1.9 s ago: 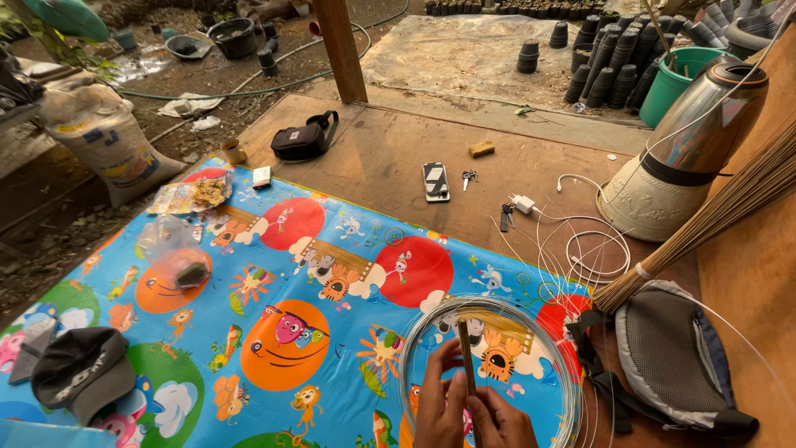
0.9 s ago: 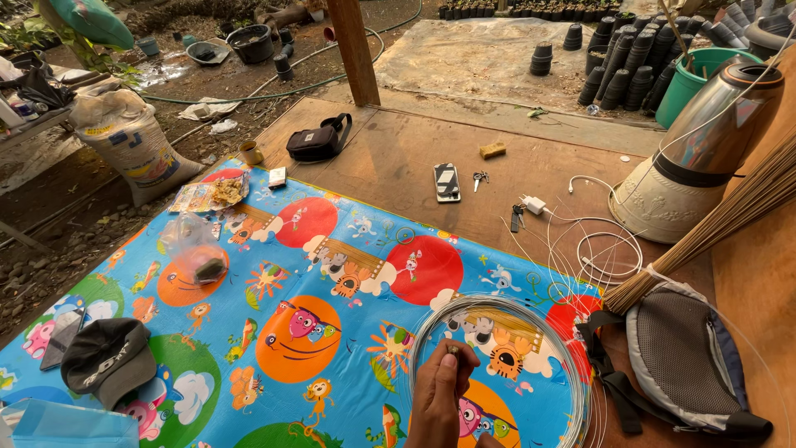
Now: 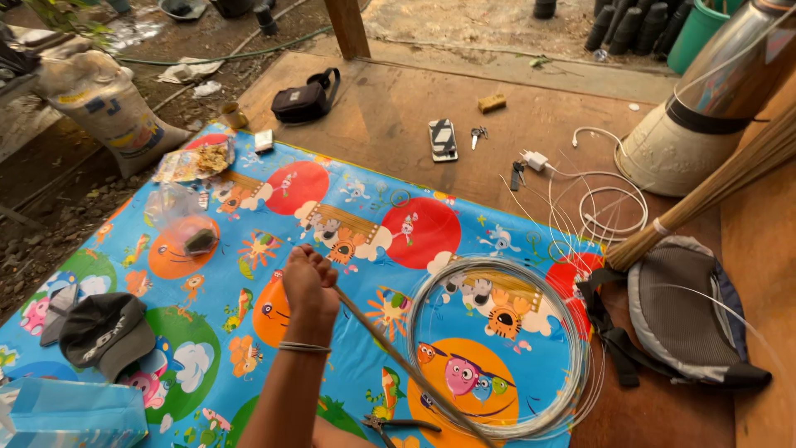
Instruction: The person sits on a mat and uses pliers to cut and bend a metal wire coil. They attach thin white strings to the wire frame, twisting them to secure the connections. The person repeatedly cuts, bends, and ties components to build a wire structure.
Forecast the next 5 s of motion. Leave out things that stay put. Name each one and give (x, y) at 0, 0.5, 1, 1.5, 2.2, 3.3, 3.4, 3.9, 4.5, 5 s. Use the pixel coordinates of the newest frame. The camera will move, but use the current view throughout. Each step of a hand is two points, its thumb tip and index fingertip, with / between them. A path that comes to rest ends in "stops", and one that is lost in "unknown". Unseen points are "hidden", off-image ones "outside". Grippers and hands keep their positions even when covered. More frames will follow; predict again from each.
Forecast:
thin bamboo stick: (404, 363) (406, 370) (404, 370) (402, 368) (398, 383) (452, 443) (449, 447) outside outside (315, 430)
thin white string: (739, 316) (754, 336) (726, 342) (724, 340) (716, 323) (701, 399) (698, 401) (506, 333) (482, 333) (465, 333)
left hand: (295, 247)/(307, 253) (286, 250)/(302, 254) (284, 250)/(301, 254) (282, 250)/(299, 254) (327, 237)/(337, 252) (489, 345)/(507, 374) (489, 351)/(515, 379) (476, 345)/(483, 369) (448, 353)/(447, 365) (434, 345)/(433, 356)
right hand: (506, 418)/(501, 424) outside outside outside outside (539, 363)/(532, 354) (537, 363)/(528, 355) (525, 324)/(519, 313) outside/(402, 421) outside/(412, 408)

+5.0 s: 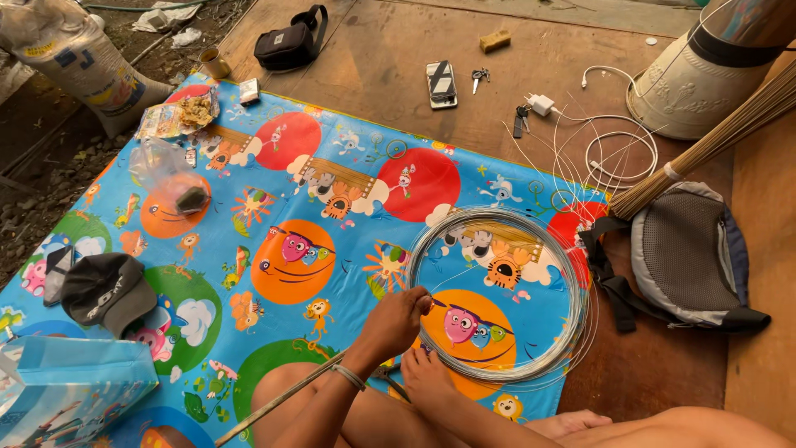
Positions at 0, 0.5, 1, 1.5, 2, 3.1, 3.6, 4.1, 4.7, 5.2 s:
thin bamboo stick: (308, 381) (301, 376) (354, 358) hidden hidden (451, 208) (441, 236) (436, 235) (428, 243) (425, 249)
black-handled pliers: (393, 377) (411, 383) (481, 312) (509, 308) (552, 242) (525, 246) (509, 246) (507, 256) (504, 254) (501, 258)
left hand: (427, 296)/(426, 307) (415, 301)/(412, 308) (464, 271)/(464, 278) (515, 245)/(505, 255) (496, 181)/(489, 198) (494, 204)/(490, 206) (490, 211)/(485, 215) (492, 217)/(485, 223) (489, 227)/(484, 232) (485, 228)/(480, 235)
right hand: (410, 393)/(408, 356) (420, 373)/(417, 373) (521, 330)/(498, 326) (489, 329)/(492, 311) (564, 285)/(536, 249) (531, 276)/(518, 245) (521, 275)/(506, 245) (521, 274)/(510, 245) (520, 276)/(504, 249) (517, 271)/(508, 265)

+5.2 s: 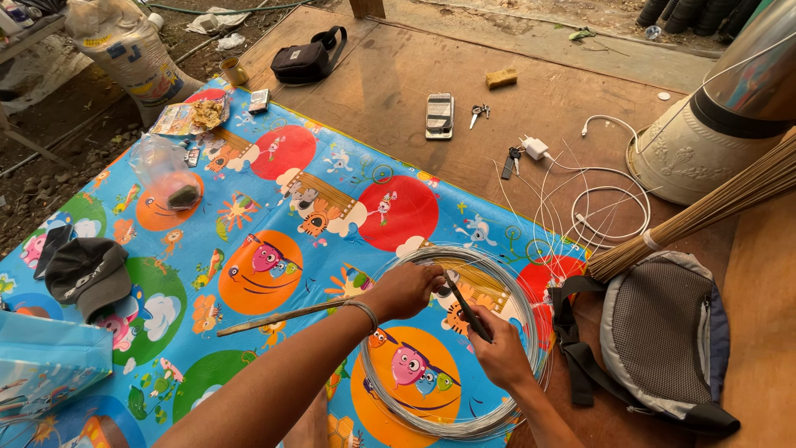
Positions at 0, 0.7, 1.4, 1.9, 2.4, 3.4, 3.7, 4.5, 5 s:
thin bamboo stick: (321, 306) (403, 332) (310, 285) hidden hidden (468, 368) stops
coil of metal wire: (449, 341) (449, 341) (449, 341) (450, 345) (420, 327) (381, 289) stops
black-handled pliers: (468, 309) (391, 287) stops
thin white string: hidden hidden hidden hidden hidden hidden hidden (475, 293) (458, 306)
left hand: (440, 279)/(436, 284) (419, 210)/(431, 218) (260, 209)/(273, 209) (375, 347)/(349, 343) (344, 311)/(339, 315) (456, 347)/(448, 331) (455, 346)/(456, 320) (479, 313)/(464, 304) (444, 318)/(438, 307)
right hand: (469, 329)/(462, 320) (432, 341)/(428, 315) (478, 339)/(484, 345) (517, 342)/(550, 332) (498, 325)/(512, 320) (484, 331)/(493, 332) (472, 347)/(476, 341) (489, 301)/(482, 294) (476, 317)/(473, 308)

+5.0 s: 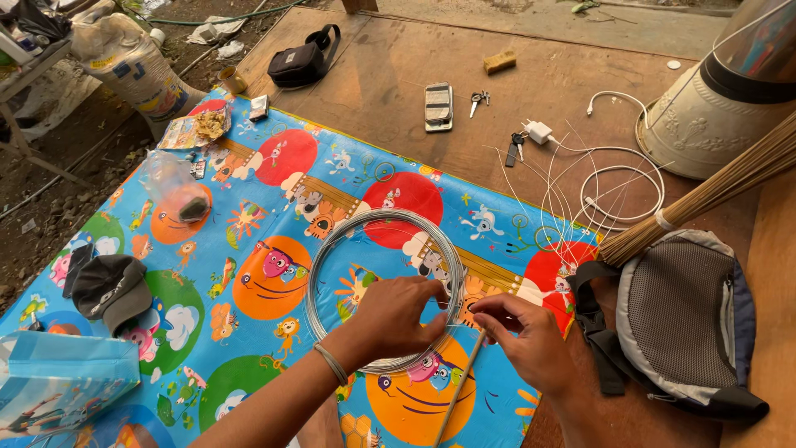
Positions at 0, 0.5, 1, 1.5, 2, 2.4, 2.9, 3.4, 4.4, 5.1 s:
thin white string: (458, 306) (471, 299) (478, 294) (475, 298) (464, 298) (465, 296) (471, 304) (450, 306) (432, 319) (417, 338)
left hand: (444, 320)/(438, 308) (457, 304)/(456, 294) (450, 280)/(450, 279) (464, 289)/(463, 288) (458, 294)/(458, 303) (459, 291)/(459, 291) (467, 303)/(464, 301) (446, 302)/(444, 310) (429, 310)/(428, 317) (417, 328)/(408, 331)
right hand: (477, 317)/(474, 307) (482, 307)/(481, 300) (491, 298)/(493, 292) (485, 303)/(482, 295) (469, 304)/(472, 294) (469, 303)/(474, 293) (479, 307)/(470, 302) (450, 312)/(456, 303) (433, 326)/(440, 316) (425, 331)/(423, 336)

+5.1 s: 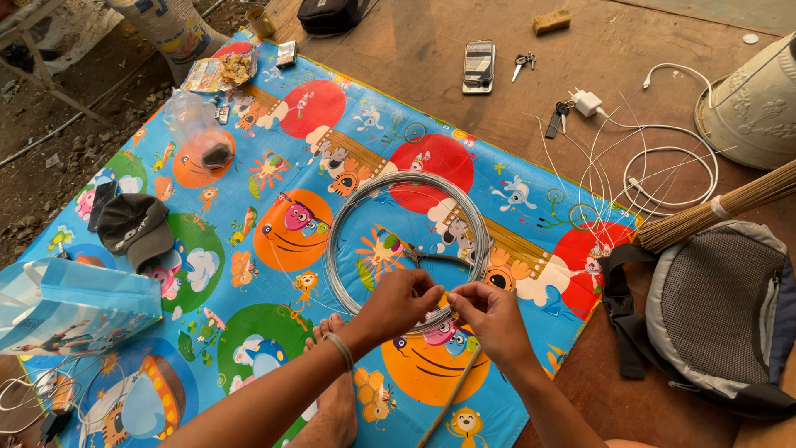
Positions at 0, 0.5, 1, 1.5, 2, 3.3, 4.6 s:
thin white string: (444, 302) (372, 267) (237, 191) (319, 198) (345, 167) (495, 298) (507, 308)
left hand: (446, 292)/(436, 295) (349, 272)/(347, 273) (262, 233)/(273, 226) (311, 233)/(325, 227) (304, 185)/(321, 177) (482, 292)/(489, 313) (495, 326)/(493, 347)
right hand: (453, 297)/(449, 301) (400, 264)/(395, 267) (387, 217)/(386, 210) (438, 234)/(445, 231) (538, 271)/(527, 270) (508, 297)/(500, 288) (503, 279)/(490, 292)

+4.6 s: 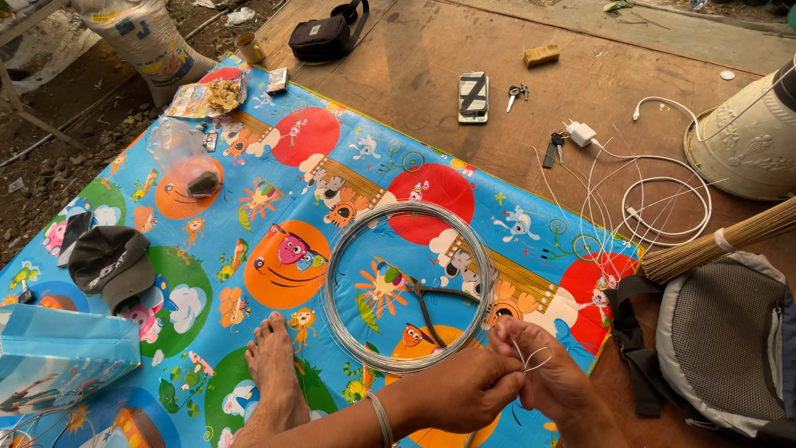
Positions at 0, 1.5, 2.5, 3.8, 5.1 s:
thin white string: (530, 358) (488, 312) (492, 330) (488, 343) (514, 347)
left hand: (523, 383)/(520, 404) (487, 317)/(480, 329) (489, 335)/(477, 332) (468, 363)/(464, 364) (489, 347)/(484, 362)
right hand: (520, 326)/(506, 338) (491, 331)/(490, 322) (496, 342)/(486, 339) (500, 345)/(498, 343) (506, 344)/(502, 341)

